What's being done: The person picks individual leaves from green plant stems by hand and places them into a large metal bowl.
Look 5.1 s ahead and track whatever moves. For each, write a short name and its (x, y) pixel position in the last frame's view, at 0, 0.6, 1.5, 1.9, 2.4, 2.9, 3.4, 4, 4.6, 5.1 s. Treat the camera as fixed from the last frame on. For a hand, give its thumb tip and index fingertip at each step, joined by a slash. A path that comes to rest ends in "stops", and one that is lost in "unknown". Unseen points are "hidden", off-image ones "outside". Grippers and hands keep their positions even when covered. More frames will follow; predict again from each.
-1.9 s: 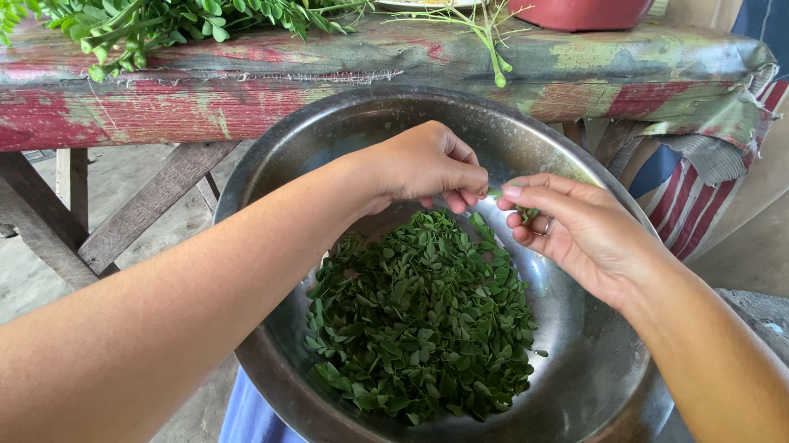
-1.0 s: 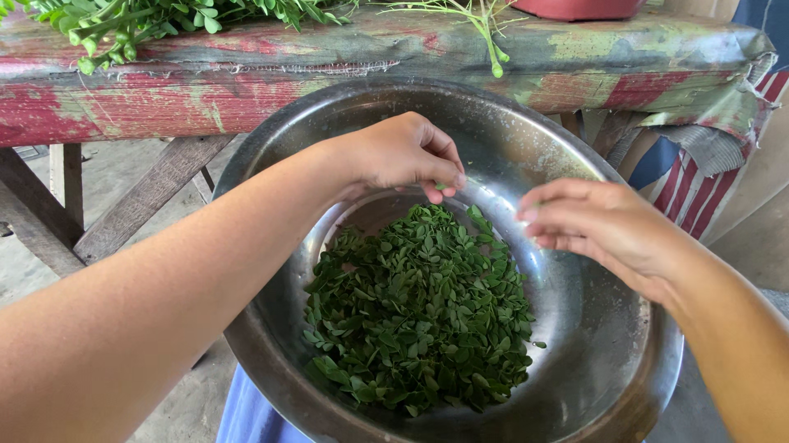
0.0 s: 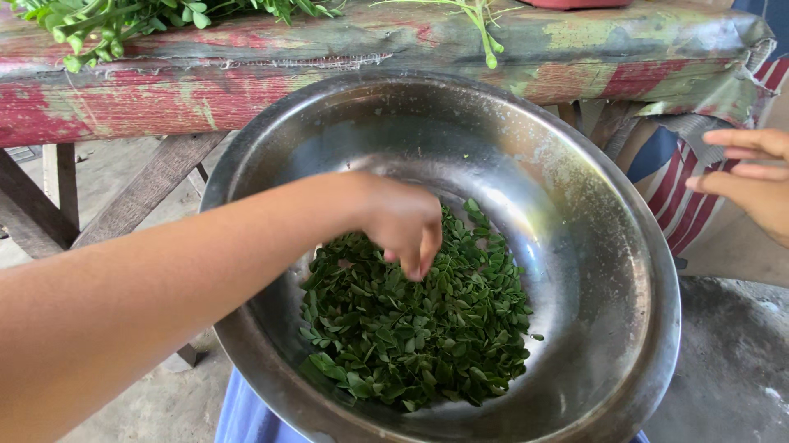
green sprig with paired leaves: hidden hidden (467, 212) (463, 221) (456, 215) (454, 196) (469, 197) (457, 189) (490, 175) (539, 179)
left hand: (408, 273)/(417, 271) (386, 224)/(381, 222) (444, 215)/(441, 225) (437, 200)/(434, 206) (441, 197)/(436, 204) (433, 188)/(424, 199) (453, 191)/(456, 190) (438, 189)/(433, 193) (438, 218)/(447, 222) (460, 245)/(458, 245)
right hand: (685, 175)/(702, 138) (429, 293)/(410, 286) (491, 216)/(503, 235) (492, 232)/(492, 245) (454, 202)/(445, 194) (482, 198)/(473, 202) (480, 194)/(472, 198) (478, 215)/(473, 194) (521, 179)/(512, 180) (569, 180)/(557, 181)

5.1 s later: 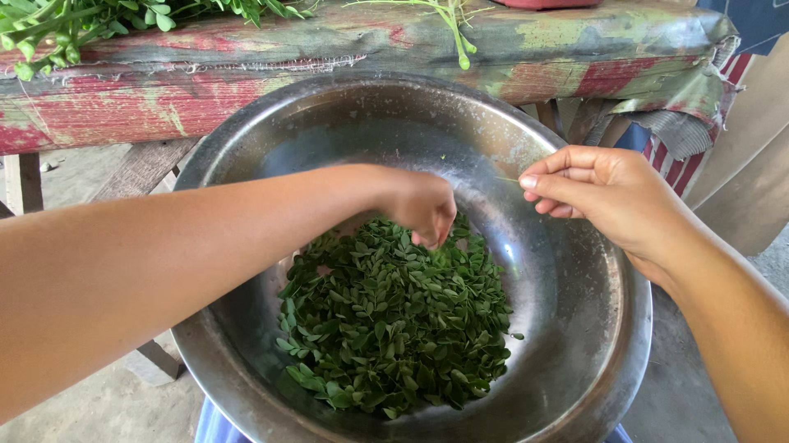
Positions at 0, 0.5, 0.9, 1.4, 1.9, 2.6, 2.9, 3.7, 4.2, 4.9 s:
small green leaf sprig: hidden (496, 205) (482, 199) (478, 207) (449, 187) (486, 201) hidden hidden hidden hidden
small green leaf sprig: hidden hidden hidden hidden hidden hidden hidden (473, 252) (449, 204) (480, 224)
left hand: (434, 247)/(433, 247) (484, 195)/(483, 195) (474, 183)/(471, 186) (487, 189)/(498, 196) (461, 182)/(464, 184) (477, 193)/(478, 197) (451, 231)/(451, 234) (464, 238)/(466, 237) (471, 171)/(467, 195) (436, 185)/(437, 186)
right hand: (535, 180)/(524, 181) (633, 159)/(653, 121) (503, 206)/(497, 206) (507, 201)/(500, 212) (519, 198)/(512, 210) (498, 203)/(497, 212) (551, 182)/(548, 189) (579, 190)/(580, 167) (466, 216)/(468, 233) (480, 227)/(486, 245)

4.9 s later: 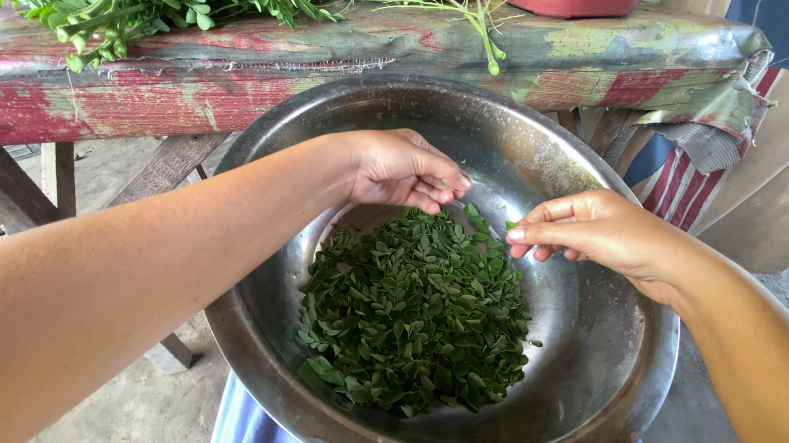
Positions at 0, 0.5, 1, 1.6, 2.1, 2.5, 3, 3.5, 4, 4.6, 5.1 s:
green sprig with paired leaves: hidden hidden hidden hidden hidden hidden (450, 333) (434, 256) (438, 239) (433, 254) (422, 260)
left hand: (467, 188)/(467, 189) (489, 223)/(497, 215) (472, 183)/(468, 184) (314, 165)/(312, 166) (163, 128)/(156, 118) (327, 168)/(330, 168) (380, 240)/(383, 239) (418, 233)/(421, 243) (405, 243)/(410, 249) (418, 256)/(412, 269) (403, 258)/(402, 271)
right hand: (510, 231)/(514, 250) (507, 228)/(508, 247) (506, 234)/(508, 252) (435, 295)/(438, 283) (416, 295)/(418, 293) (400, 315)/(402, 306) (456, 330)/(461, 322) (458, 257)/(455, 255) (459, 250)/(461, 248) (448, 245)/(440, 252) (470, 249)/(453, 238)

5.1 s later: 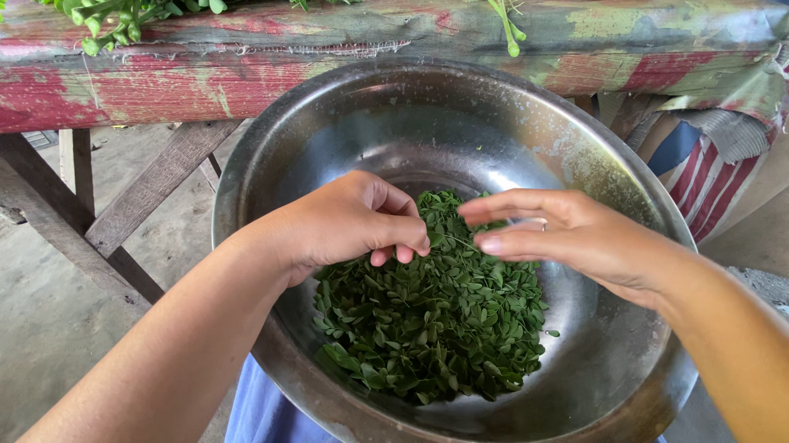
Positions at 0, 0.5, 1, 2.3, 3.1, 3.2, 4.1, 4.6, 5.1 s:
green sprig with paired leaves: (441, 244) (468, 220) (418, 171) hidden hidden hidden hidden hidden hidden
green sprig with broad leaves: hidden hidden hidden (431, 215) (468, 197) (469, 194) (443, 194) (442, 194) (460, 196)
left hand: (423, 241)/(421, 255) (411, 247)/(406, 260) (405, 175)/(407, 188) (356, 177)/(366, 176) (414, 202)/(418, 196) (429, 198)/(431, 199) (428, 182)/(428, 198) (430, 182)/(421, 203) (419, 182)/(417, 194)
right hand: (490, 233)/(472, 223) (475, 219)/(467, 220) (437, 166)/(422, 172) (452, 204)/(442, 200) (482, 175)/(459, 179) (487, 170)/(462, 170) (459, 183)/(445, 187) (458, 190)/(449, 188) (465, 189)/(458, 188)

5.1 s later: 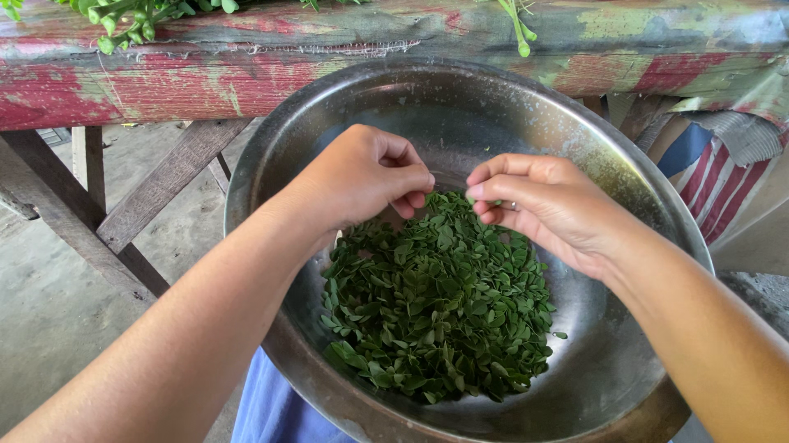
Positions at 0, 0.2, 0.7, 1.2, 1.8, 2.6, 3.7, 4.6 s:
green sprig with broad leaves: (470, 197) (465, 191) (455, 193) (452, 194) (465, 187) (491, 188) hidden hidden
left hand: (429, 182)/(426, 194) (427, 187)/(423, 187) (440, 194)/(437, 196) (436, 190)/(430, 198) (462, 187)/(459, 182) (412, 210)/(422, 201) (454, 232)/(448, 226) (480, 197)/(485, 201)
right hand: (474, 189)/(467, 189) (480, 184)/(471, 183) (478, 192)/(461, 170) (475, 193)/(465, 183) (476, 177)/(473, 156) (500, 185)/(487, 183) (645, 159)/(648, 139) (507, 202)/(506, 220)

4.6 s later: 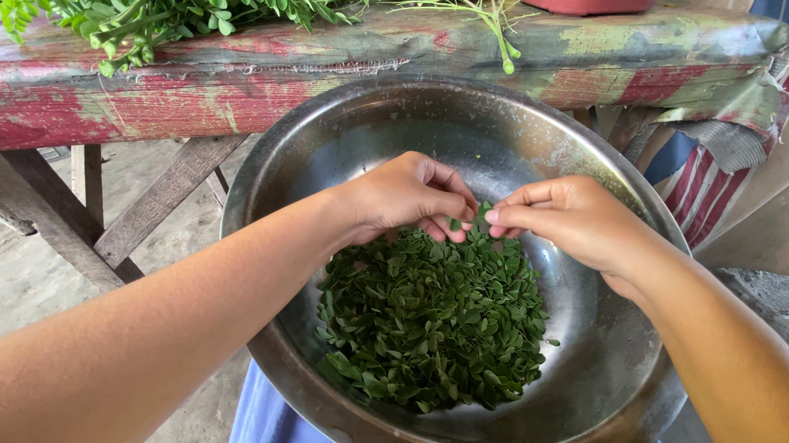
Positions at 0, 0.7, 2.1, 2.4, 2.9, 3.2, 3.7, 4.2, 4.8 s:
small green leaf sprig: (475, 218) (487, 210) (446, 252) (439, 243) (427, 231) (428, 233) hidden hidden hidden
left hand: (467, 210)/(472, 213) (468, 205)/(467, 202) (430, 243)/(427, 241) (429, 239)/(419, 241) (405, 226)/(398, 233) (416, 231)/(412, 233) (412, 222)/(424, 223) (439, 225)/(434, 218) (445, 218)/(440, 202)
right hand: (493, 214)/(493, 231) (507, 204)/(500, 217) (445, 253)/(445, 248) (450, 241)/(443, 243) (468, 255)/(452, 240) (438, 233)/(438, 239) (714, 137)/(723, 123) (547, 192)/(543, 185) (490, 204)/(483, 201)

